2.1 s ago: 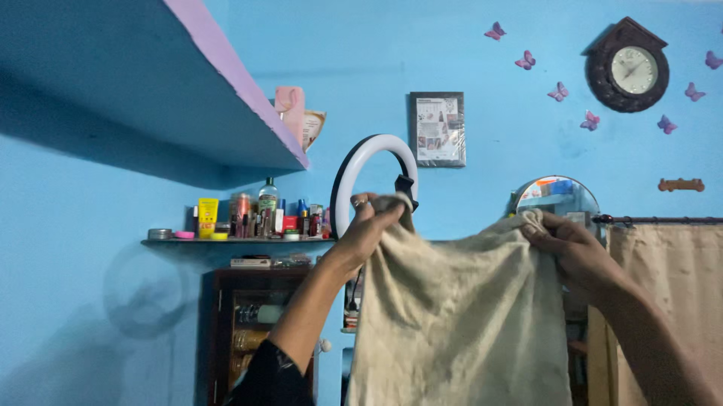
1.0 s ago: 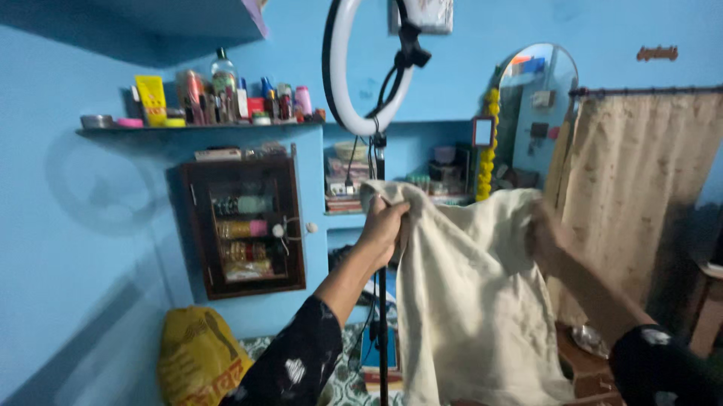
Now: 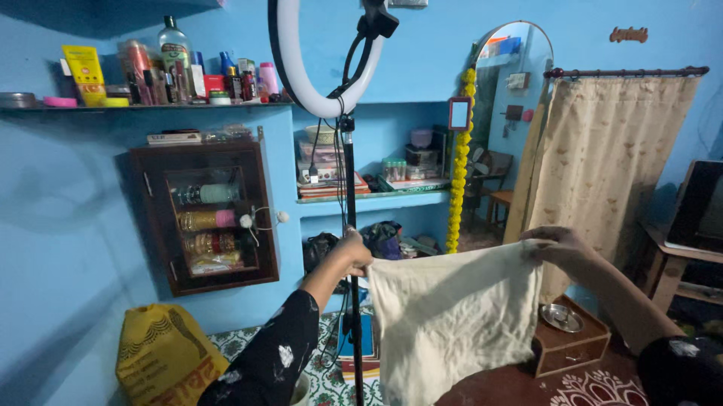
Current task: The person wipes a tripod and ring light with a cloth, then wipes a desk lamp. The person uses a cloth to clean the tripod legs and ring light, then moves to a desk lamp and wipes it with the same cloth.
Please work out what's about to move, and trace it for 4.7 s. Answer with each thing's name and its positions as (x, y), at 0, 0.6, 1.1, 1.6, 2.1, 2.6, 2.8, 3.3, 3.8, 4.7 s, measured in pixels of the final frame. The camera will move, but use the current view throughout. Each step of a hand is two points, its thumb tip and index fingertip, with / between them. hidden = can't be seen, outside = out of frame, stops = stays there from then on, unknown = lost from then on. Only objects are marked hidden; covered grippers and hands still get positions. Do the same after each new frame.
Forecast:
beige cloth: (454, 316) (465, 311) (484, 321) (505, 267) (499, 129) outside outside (408, 96) outside outside
ring light on black tripod stand: (348, 133) (348, 133) (348, 133) (348, 133) (348, 133) (350, 88) (342, 69) (349, 98) (344, 93) (343, 100)
left hand: (370, 259)/(350, 227) (409, 266)/(399, 255) (479, 240)/(491, 242) (476, 254)/(478, 247) outside outside outside outside outside outside
right hand: (530, 246)/(524, 240) (552, 268)/(552, 260) (482, 232)/(484, 255) (522, 176)/(521, 175) (501, 86)/(505, 75) outside (331, 22)/outside (385, 108)/(394, 66) outside outside

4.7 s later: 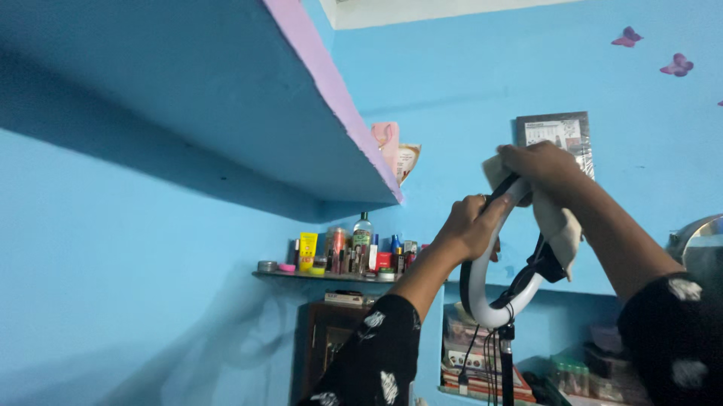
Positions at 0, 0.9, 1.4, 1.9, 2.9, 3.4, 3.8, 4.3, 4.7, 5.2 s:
beige cloth: (551, 209) (520, 279) (615, 180) (564, 200) (490, 202) (477, 252) (509, 211) (523, 179) (587, 220) (537, 315)
ring light on black tripod stand: (505, 325) (485, 326) (514, 319) (514, 313) (531, 313) (524, 322) (510, 324) (499, 305) (483, 302) (482, 307)
left hand: (508, 194)/(499, 225) (498, 186)/(490, 215) (546, 194)/(517, 210) (482, 219)/(447, 211) (443, 232)/(490, 225) (433, 221)/(497, 227) (467, 231)/(496, 251) (459, 219)/(468, 246) (449, 220)/(462, 252) (425, 235)/(453, 263)
right hand: (503, 155)/(512, 175) (532, 281)/(526, 280) (636, 137)/(623, 162) (558, 202)/(545, 168) (451, 240)/(441, 209) (489, 300)/(466, 251) (507, 241)/(511, 221) (496, 215)/(493, 179) (575, 249)/(611, 213) (500, 310)/(565, 327)

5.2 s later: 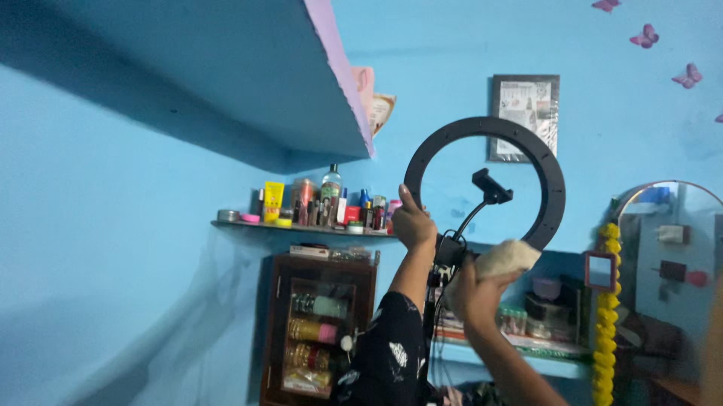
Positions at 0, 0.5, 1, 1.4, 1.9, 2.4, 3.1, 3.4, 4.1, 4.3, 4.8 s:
beige cloth: (499, 264) (468, 290) (441, 280) (442, 284) (435, 310) (447, 319) outside (439, 355) outside outside (434, 369)
ring light on black tripod stand: (446, 257) (429, 254) (427, 249) (431, 252) (432, 248) (427, 259) (423, 271) (427, 278) (426, 286) (424, 289) (424, 308)
left hand: (402, 185)/(426, 214) (385, 188)/(410, 203) (361, 208)/(390, 210) (404, 206)/(395, 215) (456, 260)/(441, 263) (441, 280)/(436, 296) (439, 293)/(437, 305) (444, 295)/(440, 311) (440, 337)/(426, 321) (439, 353)/(425, 336) (419, 375)/(420, 359)
right hand: (467, 260)/(522, 275) (478, 263)/(474, 264) (417, 282)/(425, 280) (412, 280)/(428, 264) (406, 334)/(418, 318) (424, 337)/(426, 323) outside (422, 350)/(424, 342) outside outside (421, 375)/(419, 366)

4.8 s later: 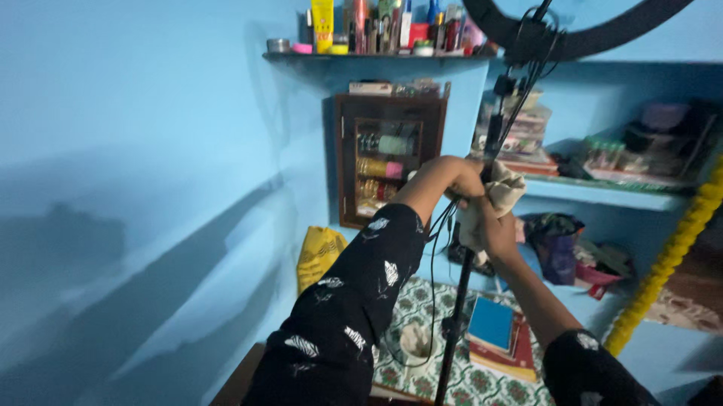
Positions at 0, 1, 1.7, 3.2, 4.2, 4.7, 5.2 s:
beige cloth: (497, 197) (494, 320) (490, 301) (541, 315) (641, 291) (487, 302) (525, 277)
ring light on black tripod stand: (495, 130) (496, 189) (495, 230) (489, 171) stops
left hand: (479, 203)/(482, 188) (480, 247)/(470, 254) (494, 265)/(491, 287) (516, 297)/(544, 312) (412, 270)/(406, 272) (448, 275)/(433, 274) (475, 270)/(479, 257)
right hand: (481, 202)/(479, 195) (480, 318)/(485, 308) (454, 310)/(471, 299) (518, 301)/(520, 322) (674, 284)/(639, 269) (480, 300)/(481, 299) (508, 288)/(512, 282)

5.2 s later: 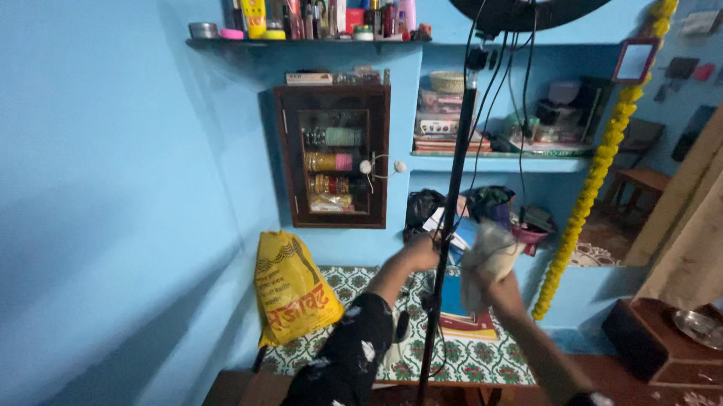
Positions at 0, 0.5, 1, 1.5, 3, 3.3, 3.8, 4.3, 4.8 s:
beige cloth: (489, 257) (466, 200) (456, 262) (433, 292) (417, 293) (419, 344) (435, 369) (446, 327) (428, 273)
ring light on black tripod stand: (458, 169) (470, 170) (458, 191) (437, 222) (403, 257) (404, 290) (404, 337) (403, 298) (410, 270)
left hand: (440, 256)/(442, 243) (427, 216)/(417, 228) (456, 249)/(431, 207) (448, 283)/(427, 257) (413, 245)/(394, 227) (407, 276)/(369, 249) (405, 345)/(384, 315) (418, 304)/(387, 277) (420, 272)/(405, 255)
right hand: (475, 270)/(477, 263) (447, 208)/(462, 198) (441, 271)/(447, 261) (423, 298)/(417, 287) (400, 302)/(409, 284) (403, 351)/(410, 330) (419, 372)/(430, 360) (427, 332)/(435, 319) (417, 277)/(417, 266)

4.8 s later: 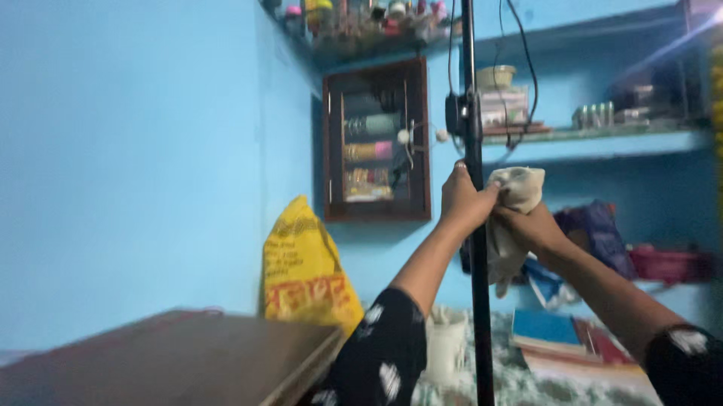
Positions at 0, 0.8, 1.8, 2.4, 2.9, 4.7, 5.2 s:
beige cloth: (512, 209) (474, 199) (479, 183) (470, 210) (469, 302) outside (460, 356)
ring light on black tripod stand: (474, 158) (460, 128) (461, 134) (461, 138) (460, 156) hidden (450, 262)
left hand: (496, 184)/(467, 167) (484, 130)/(470, 150) (477, 134)/(469, 147) stops
right hand: (493, 211)/(492, 204) (447, 211)/(452, 207) (482, 174)/(464, 170) (447, 212)/(453, 200) (456, 317)/(456, 299) outside/(442, 403) (443, 332)/(441, 312)

